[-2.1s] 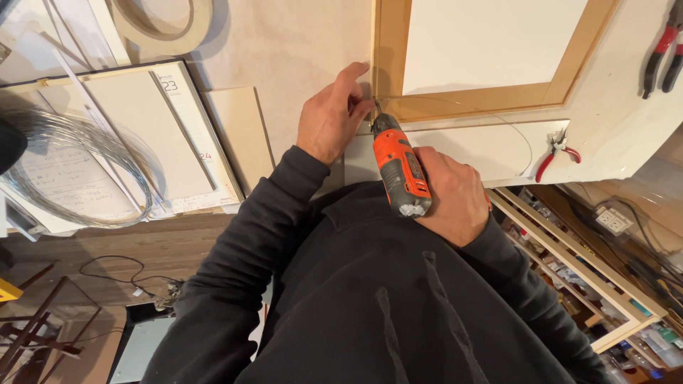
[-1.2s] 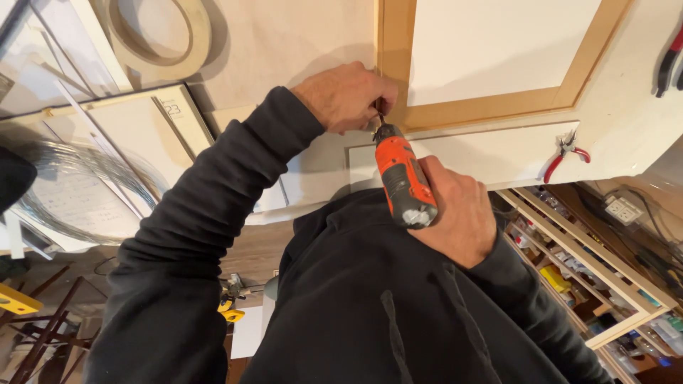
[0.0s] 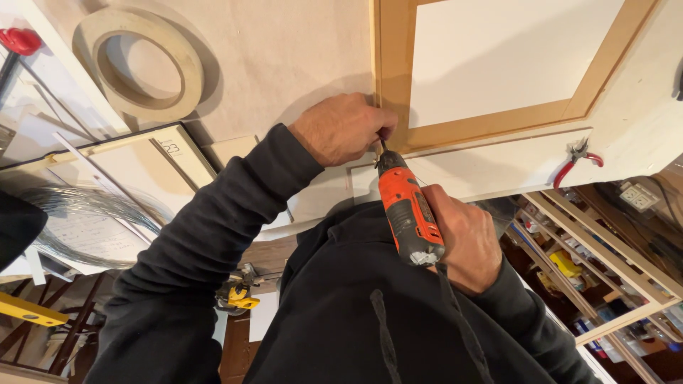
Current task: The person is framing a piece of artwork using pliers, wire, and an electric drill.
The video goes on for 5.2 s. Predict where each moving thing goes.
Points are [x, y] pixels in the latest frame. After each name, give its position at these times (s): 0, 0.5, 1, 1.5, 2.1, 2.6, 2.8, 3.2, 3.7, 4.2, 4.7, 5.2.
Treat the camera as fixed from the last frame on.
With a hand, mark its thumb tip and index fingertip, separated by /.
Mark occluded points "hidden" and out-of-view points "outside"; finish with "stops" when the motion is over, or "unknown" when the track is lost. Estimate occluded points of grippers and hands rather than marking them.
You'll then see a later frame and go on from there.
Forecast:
thin length of hanging wire: [425, 181] hidden hidden hidden hidden hidden hidden hidden hidden hidden hidden [465, 161]
left hand: [378, 139]/[380, 134] [380, 138]/[380, 133] [378, 138]/[380, 133] [379, 138]/[380, 133] [380, 140]/[391, 125] [378, 135]/[387, 124] [384, 142]/[383, 133] [382, 141]/[381, 134] [378, 142]/[383, 133] [377, 141]/[383, 131] [375, 149]/[391, 121] [382, 140]/[386, 123]

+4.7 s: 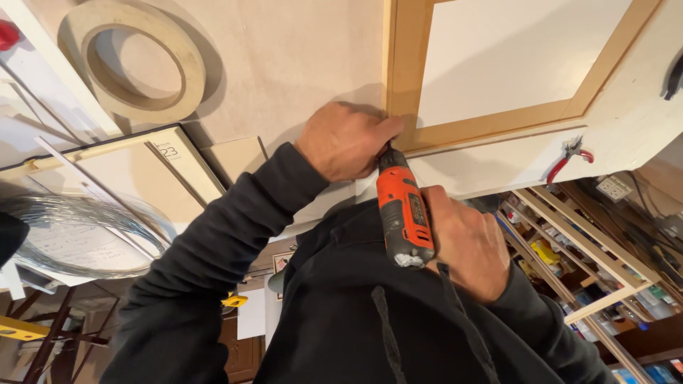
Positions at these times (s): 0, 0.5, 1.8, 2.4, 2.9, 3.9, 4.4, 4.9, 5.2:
orange and black cordless drill: [404, 213] [414, 212] [418, 211] [487, 252] [512, 252] [413, 212] [415, 209] [406, 209] [412, 212]
thin length of hanging wire: hidden [472, 164] [473, 174] [471, 178] [463, 162] [476, 171] [485, 170] [480, 173] [486, 165]
left hand: [381, 151]/[398, 123] [387, 142]/[392, 125] [390, 145]/[391, 124] [374, 142]/[364, 132] [382, 131]/[367, 136] [382, 139]/[359, 117] [379, 138]/[360, 117] [387, 137]/[366, 121] [379, 144]/[388, 119]
right hand: [408, 233]/[425, 202] [417, 223]/[427, 201] [422, 228]/[430, 196] [493, 255]/[488, 225] [520, 253]/[516, 226] [420, 222]/[426, 193] [418, 222]/[426, 191] [414, 222]/[425, 200] [421, 219]/[434, 193]

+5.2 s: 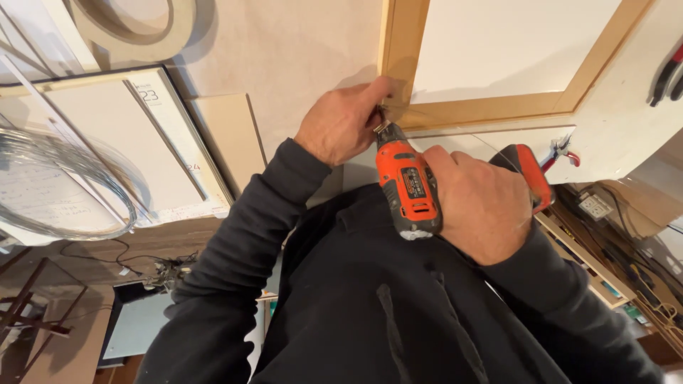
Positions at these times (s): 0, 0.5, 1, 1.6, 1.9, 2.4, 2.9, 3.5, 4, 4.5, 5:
orange and black cordless drill: [408, 186] [405, 184] [405, 182] [408, 207] [470, 253] [584, 230] outside outside outside [675, 161] outside
thin length of hanging wire: [486, 143] [480, 142] [475, 144] [471, 155] [467, 161] [456, 148] [320, 162] [369, 168] [493, 197] [533, 170] [551, 181]
left hand: [379, 118]/[390, 89] [385, 123]/[385, 101] [383, 120]/[383, 102] [378, 125]/[376, 101] [375, 116]/[365, 93] [376, 104]/[375, 103] [373, 103]/[375, 99] [405, 173]/[403, 168] [514, 182]/[528, 174] [584, 142]/[590, 134] [615, 173]/[614, 162]
right hand: [416, 193]/[431, 167] [414, 198]/[437, 173] [413, 194]/[436, 170] [412, 216]/[426, 178] [465, 261]/[464, 227] [546, 230]/[558, 217] [658, 148]/[682, 128] outside outside [620, 136]/[651, 118] [616, 175]/[645, 157]

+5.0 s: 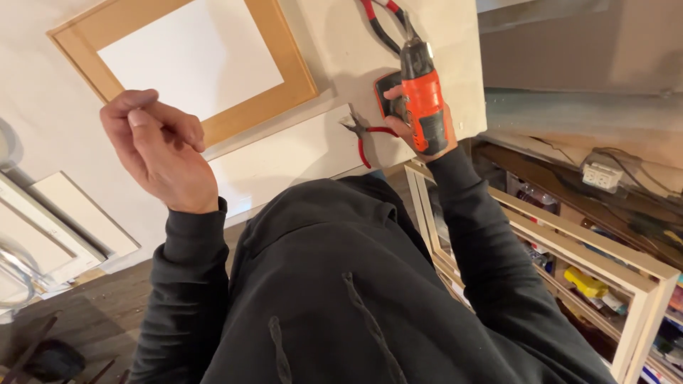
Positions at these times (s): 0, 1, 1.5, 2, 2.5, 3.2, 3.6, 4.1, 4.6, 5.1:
orange and black cordless drill: [420, 105] [418, 101] [418, 101] [418, 101] [418, 101] [418, 101] [418, 101] [418, 101] [416, 97] [332, 143]
thin length of hanging wire: [172, 143] [159, 147] [183, 138] [186, 134] [184, 136] [185, 135] [184, 134] [192, 134] [201, 131] [202, 129]
small metal screw: hidden hidden hidden [277, 111] [278, 107] [281, 108] [280, 107] [283, 107] [286, 95] [279, 83]
left hand: [130, 114]/[156, 107] [201, 142]/[199, 122] [267, 114]/[264, 108] [272, 105]/[245, 88] [278, 111]/[257, 102] [280, 112]/[259, 103] [280, 112]/[260, 103] [283, 114]/[270, 110] [285, 103]/[279, 99] [282, 87]/[276, 88]
right hand: [387, 124]/[393, 97] [440, 49]/[437, 46] [467, 43]/[466, 39] [285, 108]/[293, 102] [283, 112]/[291, 107] [284, 111]/[293, 107] [284, 112]/[293, 108] [330, 129]/[341, 130] [390, 115]/[410, 80] [344, 144]/[346, 124]

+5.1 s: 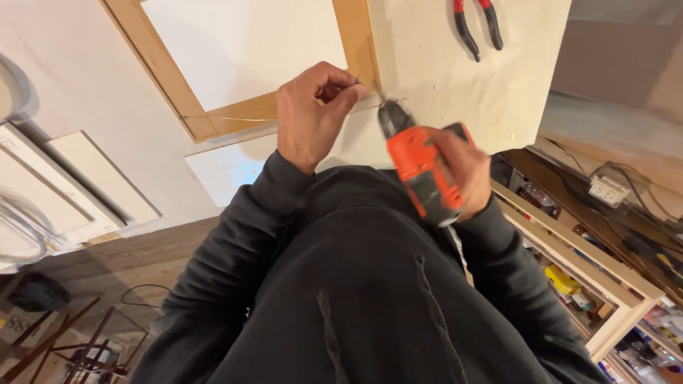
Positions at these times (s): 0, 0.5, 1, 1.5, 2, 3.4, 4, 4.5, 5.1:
orange and black cordless drill: [422, 169] [403, 177] [402, 176] [400, 170] [400, 133] [411, 90] [404, 91] stops
thin length of hanging wire: [267, 119] [270, 117] [272, 117] [274, 117] [279, 104] [279, 81] [279, 77] [281, 72] [279, 70]
small metal screw: [357, 81] [365, 85] [367, 85] [370, 84] [380, 66] hidden hidden hidden hidden
left hand: [360, 86]/[352, 85] [360, 90]/[357, 89] [363, 91]/[358, 93] [364, 90]/[359, 92] [372, 70]/[372, 69] [370, 55]/[371, 47] [370, 55]/[368, 52] [372, 52]/[370, 44] [372, 49]/[370, 41]
right hand: [416, 158]/[424, 139] [405, 170]/[411, 148] [406, 171]/[412, 149] [404, 169]/[410, 146] [397, 152]/[408, 127] [409, 130]/[413, 107] stops

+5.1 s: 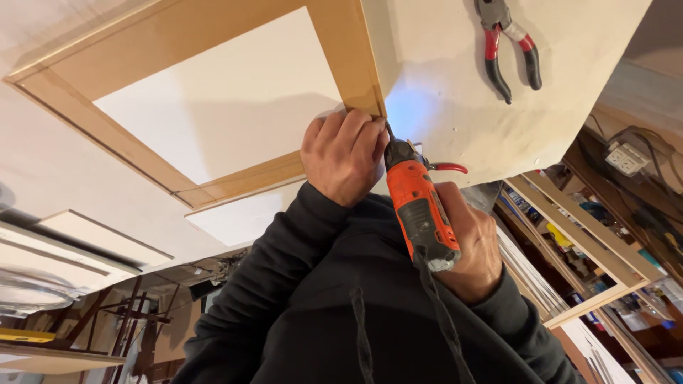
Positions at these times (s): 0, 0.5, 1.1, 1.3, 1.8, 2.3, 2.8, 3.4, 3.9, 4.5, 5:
orange and black cordless drill: [420, 209] [422, 211] [418, 210] [418, 209] [418, 210] [416, 209] [417, 206] [417, 205] [416, 205] [417, 203] [477, 141]
thin length of hanging wire: [275, 169] [273, 171] [271, 172] [271, 173] [270, 172] [269, 171] [269, 170] [269, 169] [269, 169] [273, 172] [272, 183]
left hand: [379, 128]/[378, 125] [377, 131]/[374, 129] [376, 131]/[375, 126] [376, 133]/[375, 126] [377, 134]/[376, 127] [376, 134]/[376, 124] [369, 138]/[375, 123] [370, 138]/[376, 124] [368, 137]/[376, 122] [369, 136]/[374, 127] [318, 178]/[314, 182]
right hand: [419, 224]/[428, 202] [419, 220]/[430, 204] [415, 223]/[429, 203] [414, 225]/[427, 204] [414, 223]/[428, 203] [414, 221]/[428, 204] [413, 219]/[426, 201] [414, 217]/[427, 200] [414, 217]/[426, 199] [418, 214]/[425, 177] [501, 158]/[504, 126]

